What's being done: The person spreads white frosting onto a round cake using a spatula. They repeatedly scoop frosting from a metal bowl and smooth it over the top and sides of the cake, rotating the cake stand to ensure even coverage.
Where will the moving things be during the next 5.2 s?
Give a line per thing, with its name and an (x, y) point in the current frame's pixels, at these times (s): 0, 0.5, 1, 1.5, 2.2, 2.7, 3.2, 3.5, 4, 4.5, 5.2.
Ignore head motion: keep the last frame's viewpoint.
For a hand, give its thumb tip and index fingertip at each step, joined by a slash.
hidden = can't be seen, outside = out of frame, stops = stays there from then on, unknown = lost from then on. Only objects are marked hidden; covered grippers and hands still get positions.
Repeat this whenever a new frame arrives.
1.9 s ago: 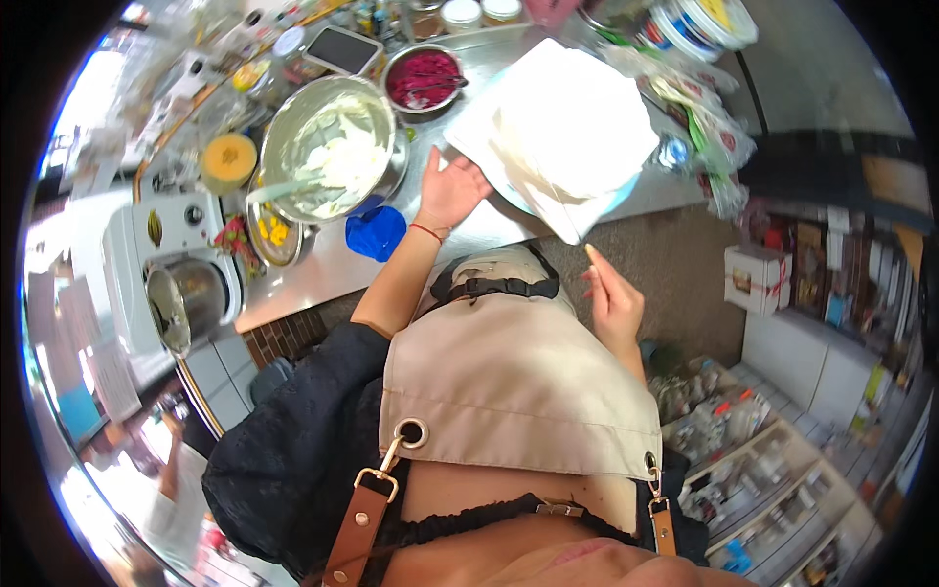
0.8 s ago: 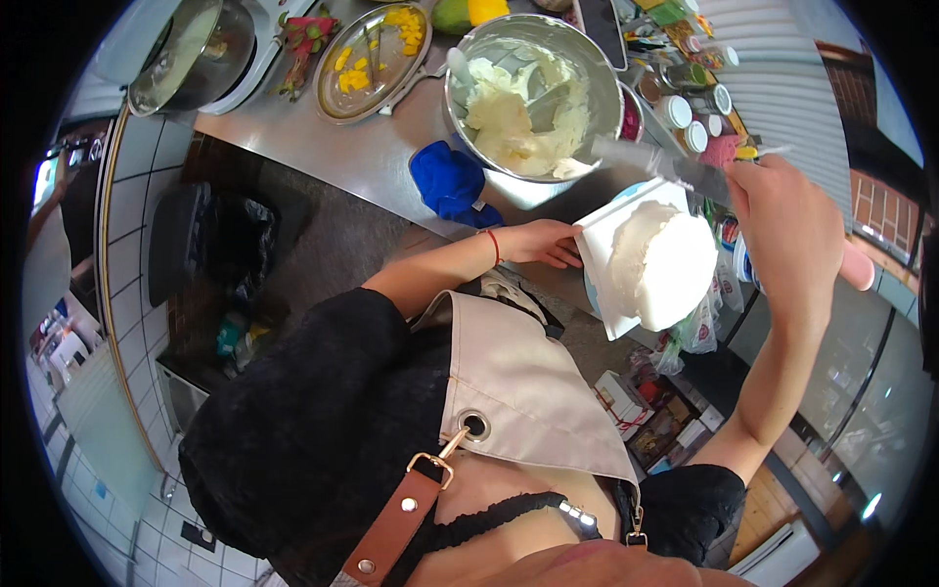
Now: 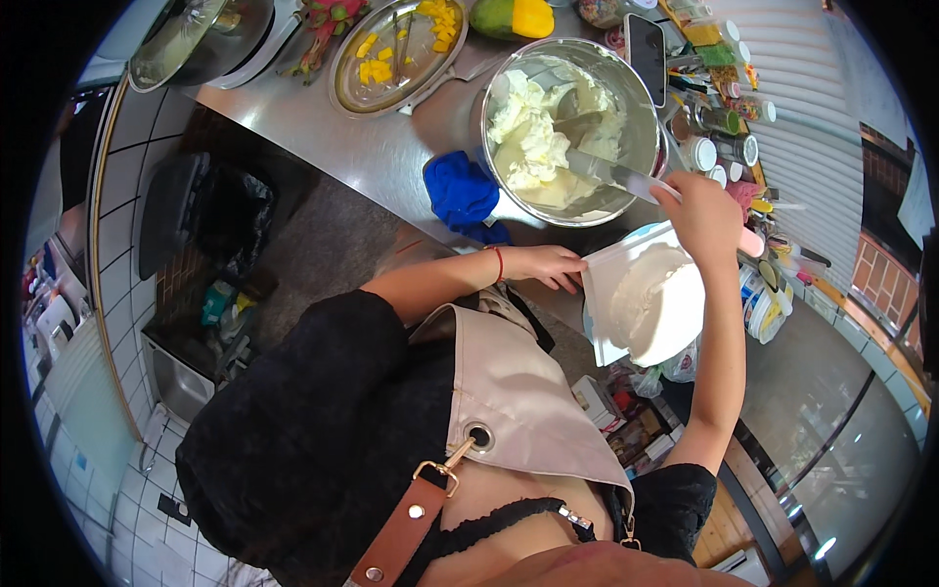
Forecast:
long metal icing spatula with pink handle: (653, 191) (742, 317) (721, 309) (722, 307) (719, 314) (719, 312) (717, 309) (707, 322) (712, 319) (693, 335) (713, 316)
left hand: (587, 263)/(586, 276) (585, 255)/(586, 267) (605, 226)/(601, 243) (586, 240)/(585, 283) (604, 207)/(605, 241) (602, 217)/(600, 252) (584, 226)/(587, 263) (591, 227)/(594, 264) (603, 209)/(609, 243) (597, 200)/(610, 229) (583, 227)/(591, 272)
right hand: (660, 191)/(674, 193) (769, 355)/(769, 331) (735, 334)/(736, 330) (735, 332)/(732, 316) (724, 342)/(727, 339) (728, 335)/(729, 336) (730, 337)/(731, 335) (714, 340)/(720, 334) (725, 338)/(727, 337) (707, 353)/(705, 341) (726, 338)/(727, 337)

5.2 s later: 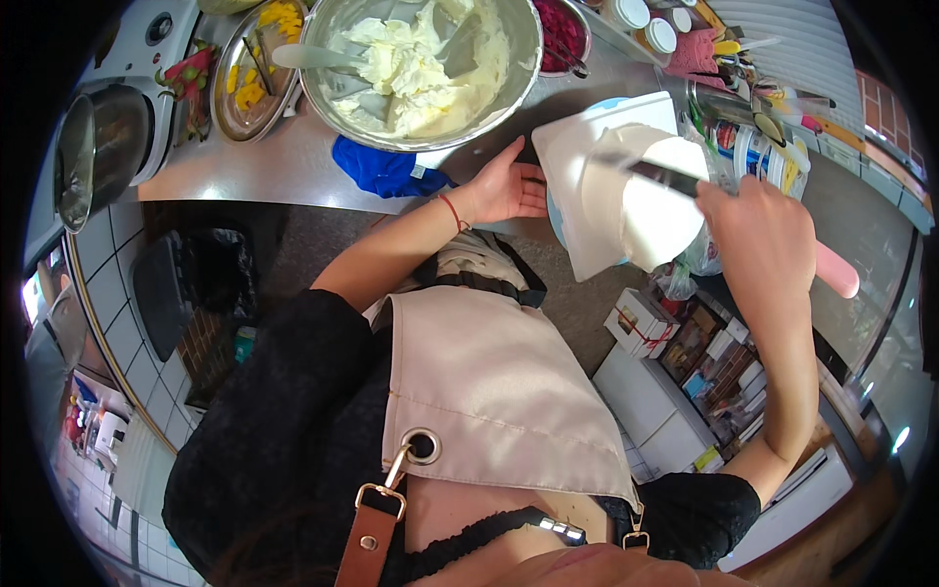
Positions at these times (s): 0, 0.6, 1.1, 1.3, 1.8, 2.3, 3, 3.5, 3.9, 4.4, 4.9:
long metal icing spatula with pink handle: (698, 188) (707, 167) (688, 215) (678, 228) (683, 215) (695, 184) (694, 193) (681, 210) (695, 189) (701, 191) (709, 202)
left hand: (523, 137)/(557, 182) (526, 143)/(560, 188) (525, 95)/(573, 128) (524, 108)/(561, 150) (531, 108)/(562, 143) (528, 156)/(559, 207) (527, 124)/(557, 158) (528, 105)/(561, 137) (520, 150)/(552, 193) (529, 148)/(558, 192) (526, 108)/(554, 145)
right hand: (726, 213)/(728, 212) (737, 191)/(737, 188) (716, 241)/(714, 236) (705, 250)/(705, 245) (709, 241)/(711, 242) (730, 211)/(727, 209) (725, 223)/(725, 217) (712, 231)/(714, 234) (726, 211)/(717, 196) (719, 213)/(722, 201) (740, 237)/(738, 216)

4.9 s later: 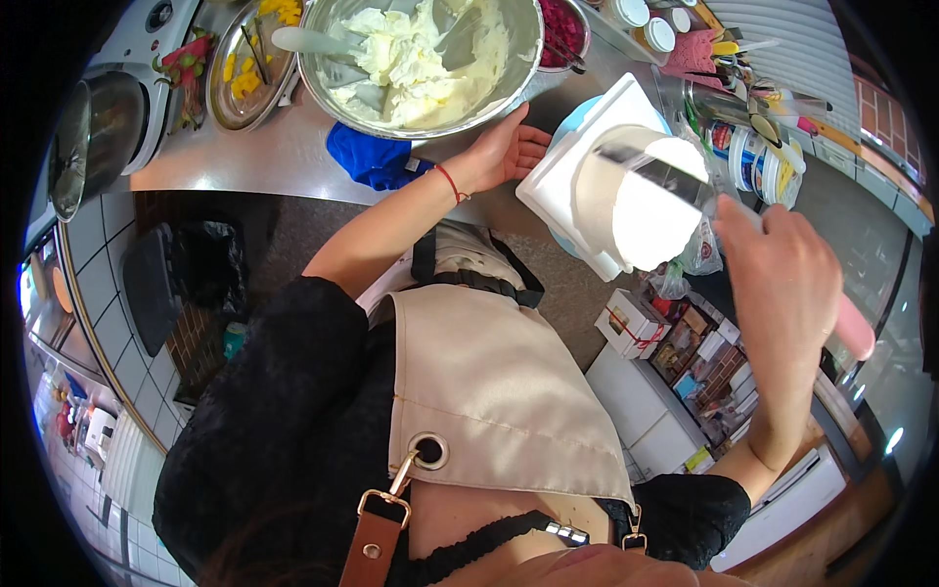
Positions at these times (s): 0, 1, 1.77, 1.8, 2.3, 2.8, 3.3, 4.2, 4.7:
long metal icing spatula with pink handle: (710, 200) (683, 208) (703, 184) (696, 191) (673, 224) (596, 59) (507, 6) (697, 95) (724, 205)
left hand: (526, 103)/(553, 142) (528, 83)/(576, 101) (525, 126)/(551, 158) (523, 131)/(549, 165) (515, 91)/(555, 125) (521, 128)/(556, 158) (523, 138)/(556, 166) (525, 145)/(552, 179) (530, 102)/(563, 132)
right hand: (741, 235)/(739, 214) (704, 232)/(705, 218) (723, 209)/(725, 204) (723, 209)/(724, 204) (704, 254)/(701, 252) (613, 54)/(642, 64) outside/(541, 0) (750, 128)/(741, 126) (752, 243)/(744, 227)

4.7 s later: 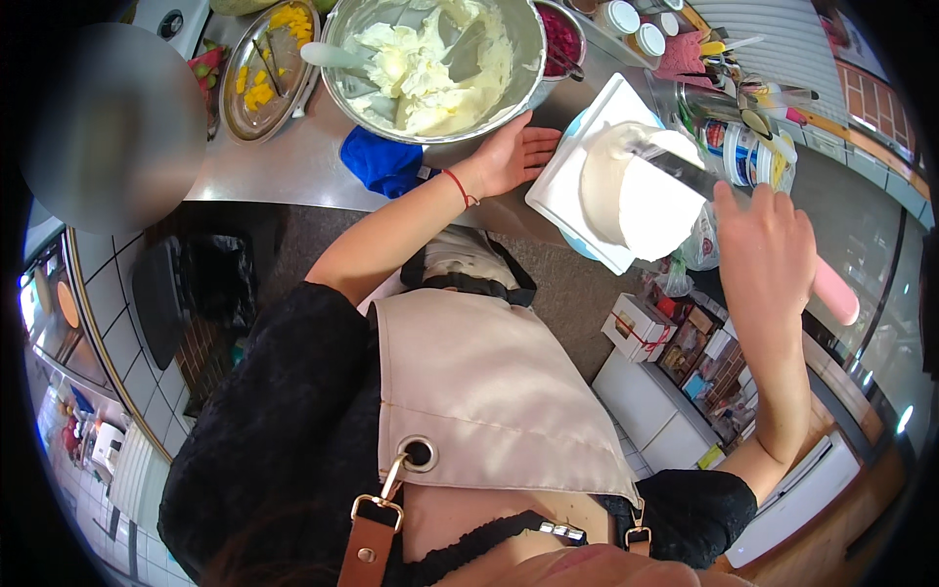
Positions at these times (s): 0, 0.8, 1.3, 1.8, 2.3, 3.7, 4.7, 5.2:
long metal icing spatula with pink handle: (716, 188) (688, 187) (684, 187) (689, 180) (681, 198) (680, 203) (678, 216) (683, 218)
left hand: (529, 109)/(561, 136) (529, 142)/(549, 176) (528, 104)/(560, 131) (527, 148)/(555, 187) (510, 106)/(558, 136) (519, 103)/(562, 125) (527, 115)/(554, 148) (540, 156)/(564, 193)
right hand: (746, 220)/(736, 206) (705, 205)/(709, 199) (709, 198)/(713, 201) (708, 197)/(706, 180) (703, 220)/(702, 206) (705, 218)/(707, 221) (703, 234)/(705, 234) (704, 231)/(712, 241)

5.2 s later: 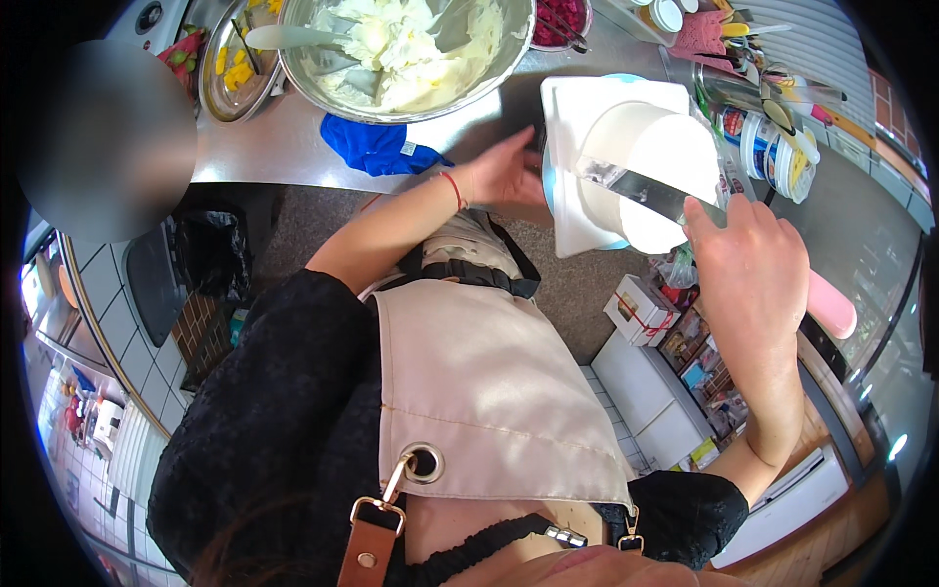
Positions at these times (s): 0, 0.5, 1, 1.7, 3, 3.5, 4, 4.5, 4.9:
long metal icing spatula with pink handle: (685, 207) (679, 199) (681, 204) (507, 106) (673, 264) (663, 263) (646, 252) (665, 247) (671, 252)
round white frosted cake on square white board: (643, 173) (633, 167) (638, 171) (638, 164) (622, 151) (622, 151) (620, 151) (615, 148) (613, 144)
light blue cake turntable: (612, 161) (602, 157) (609, 159) (610, 155) (588, 148) (588, 148) (587, 146) stops
left hand: (531, 129)/(558, 169) (529, 132)/(563, 167) (520, 106)/(557, 133) (496, 110)/(525, 136) (497, 109)/(520, 131) (499, 110)/(519, 127) (484, 92)/(509, 112) (489, 103)/(511, 128) (485, 107)/(509, 134)
right hand: (709, 224)/(718, 235) (704, 216)/(710, 219) (705, 220)/(714, 230) (528, 167)/(530, 127) (656, 291)/(664, 284) (648, 288)/(657, 280) (635, 279)/(646, 269) (655, 267)/(663, 258) (663, 271)/(672, 264)

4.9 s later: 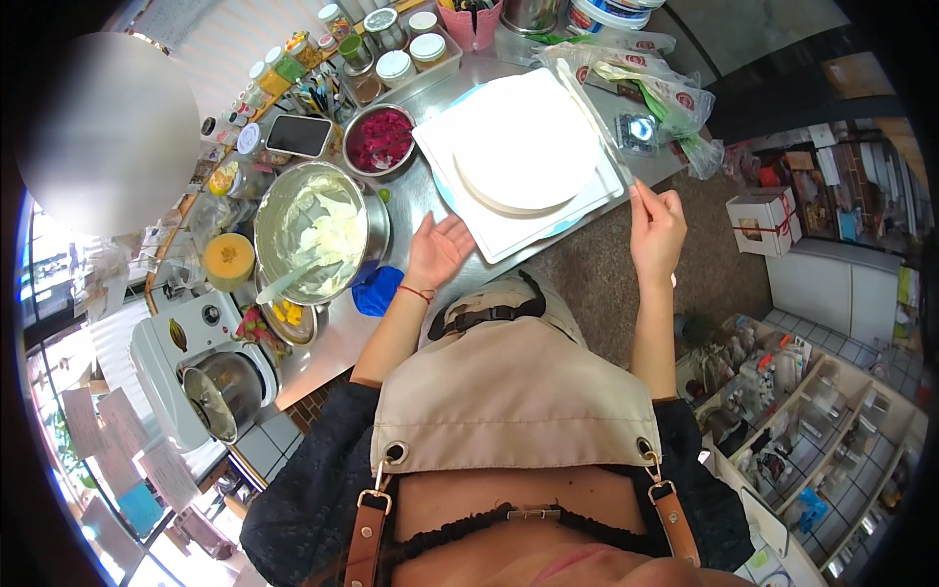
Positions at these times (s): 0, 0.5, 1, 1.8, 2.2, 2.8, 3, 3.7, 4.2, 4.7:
long metal icing spatula with pink handle: (625, 170) (590, 183) (577, 193) (606, 173) (590, 187) (583, 187) (623, 150) (632, 202) (604, 207) (595, 201)
left hand: (431, 213)/(465, 212) (412, 207)/(448, 199) (418, 204)/(453, 201) (424, 202)/(459, 196) (419, 195)/(453, 189) (420, 197)/(457, 194) (427, 197)/(463, 195) (443, 199)/(479, 206) (444, 193)/(484, 193) (429, 196)/(461, 196)
right hand: (636, 192)/(638, 177) (606, 211)/(603, 196) (594, 213)/(592, 200) (623, 201)/(623, 189) (605, 208)/(603, 196) (604, 202)/(606, 191) (635, 169)/(638, 162) (647, 230)/(650, 221) (621, 240)/(621, 226) (620, 240)/(619, 224)

